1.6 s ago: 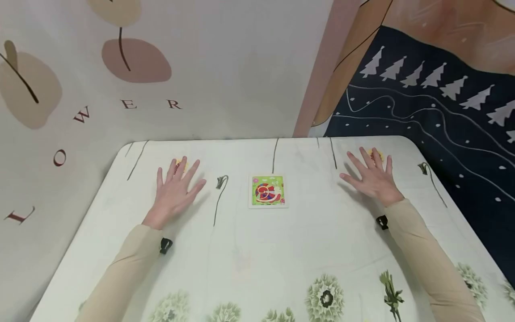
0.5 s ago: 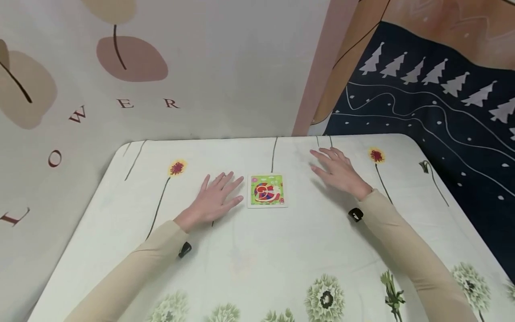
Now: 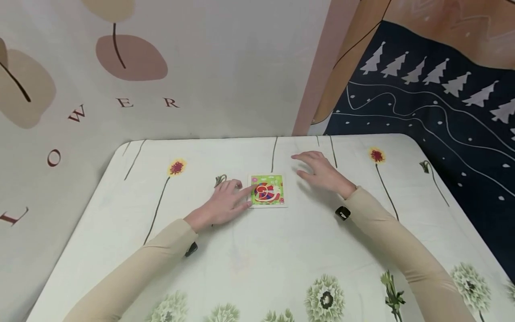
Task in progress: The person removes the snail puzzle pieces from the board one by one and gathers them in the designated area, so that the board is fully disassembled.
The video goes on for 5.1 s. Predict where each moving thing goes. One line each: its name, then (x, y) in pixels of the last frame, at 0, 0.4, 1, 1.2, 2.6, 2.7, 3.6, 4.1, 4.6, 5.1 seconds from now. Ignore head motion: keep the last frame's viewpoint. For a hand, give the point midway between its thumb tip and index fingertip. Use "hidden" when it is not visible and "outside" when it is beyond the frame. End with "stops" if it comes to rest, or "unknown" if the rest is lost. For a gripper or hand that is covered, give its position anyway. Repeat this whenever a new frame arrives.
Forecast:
green puzzle piece with pink flower: (256, 180) (256, 180) (256, 180) (256, 180) (256, 180) (256, 181) (256, 179) (256, 178) (262, 177) (273, 177)
right hand: (289, 164) (277, 170) (260, 175) (254, 176) (251, 179) (251, 179) (250, 178) (249, 175) (256, 173) (265, 172)

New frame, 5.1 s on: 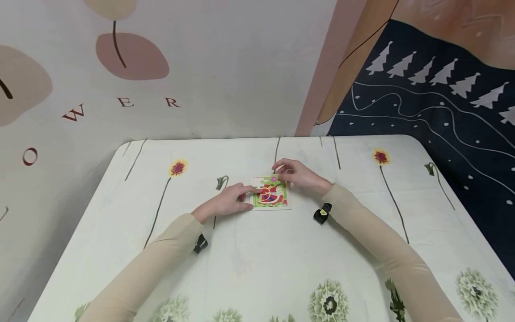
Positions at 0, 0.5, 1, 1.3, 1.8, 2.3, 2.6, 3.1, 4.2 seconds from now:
green puzzle piece with pink flower: (276, 179) (286, 177) (296, 175) (300, 174) (310, 172) (314, 172) (314, 173) (314, 173) hidden
left hand: (250, 200) (250, 200) (250, 200) (250, 200) (250, 200) (250, 200) (250, 201) (250, 200) (263, 200)
right hand: (268, 173) (279, 169) (290, 169) (294, 169) (304, 166) (307, 167) (307, 168) (307, 169) (286, 170)

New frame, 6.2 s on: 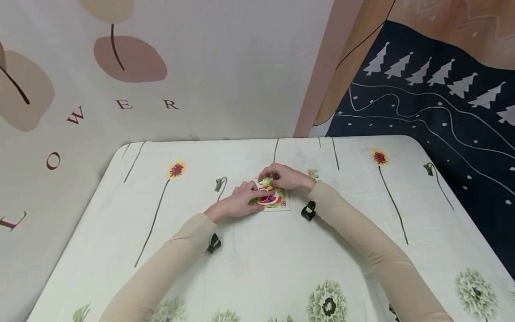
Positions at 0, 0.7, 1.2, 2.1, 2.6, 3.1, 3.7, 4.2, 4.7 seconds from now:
green and white puzzle piece: (267, 182) (268, 178) (272, 177) (292, 178) (302, 175) (311, 172) (320, 170) (325, 171) (325, 172)
right hand: (258, 183) (259, 177) (265, 173) (283, 174) (295, 171) (304, 169) (314, 167) (319, 167) (319, 168)

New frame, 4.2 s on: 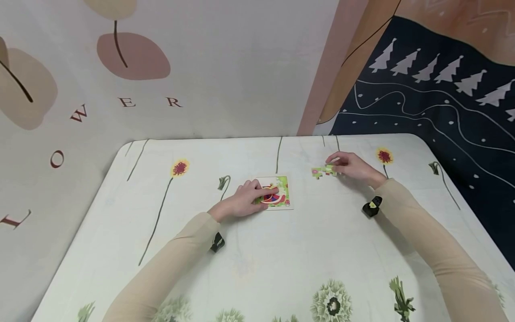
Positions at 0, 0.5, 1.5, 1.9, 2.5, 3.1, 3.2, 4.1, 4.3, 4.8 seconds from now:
right hand: (322, 166) (323, 167) (321, 168) (321, 168) (316, 164) (292, 174) (288, 176) (273, 182) stops

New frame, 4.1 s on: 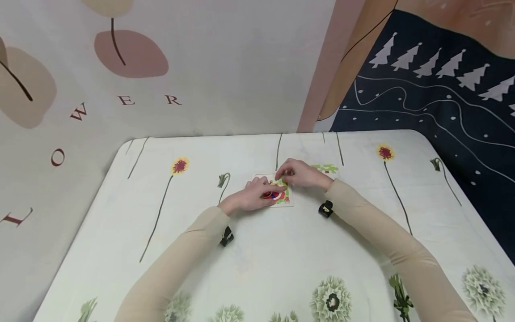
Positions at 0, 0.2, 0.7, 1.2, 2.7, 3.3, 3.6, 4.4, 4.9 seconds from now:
green corner puzzle piece: (282, 181) (282, 181) (282, 179) (284, 177) (320, 169) (337, 167) (342, 168) stops
right hand: (272, 179) (273, 180) (274, 181) (277, 176) (314, 165) (331, 161) (335, 162) stops

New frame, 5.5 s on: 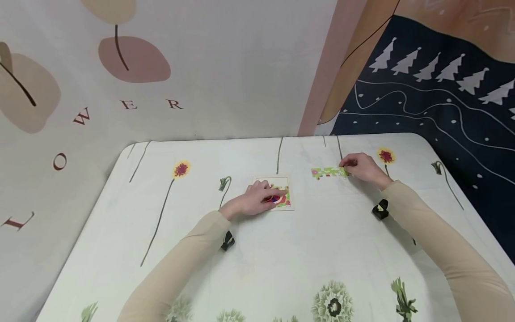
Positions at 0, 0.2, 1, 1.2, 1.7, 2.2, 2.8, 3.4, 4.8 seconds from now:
left hand: (274, 200) (274, 200) (269, 204) stops
right hand: (335, 167) (336, 167) (317, 171) (310, 174) (293, 181) (282, 188) (281, 189) (281, 189) (287, 182)

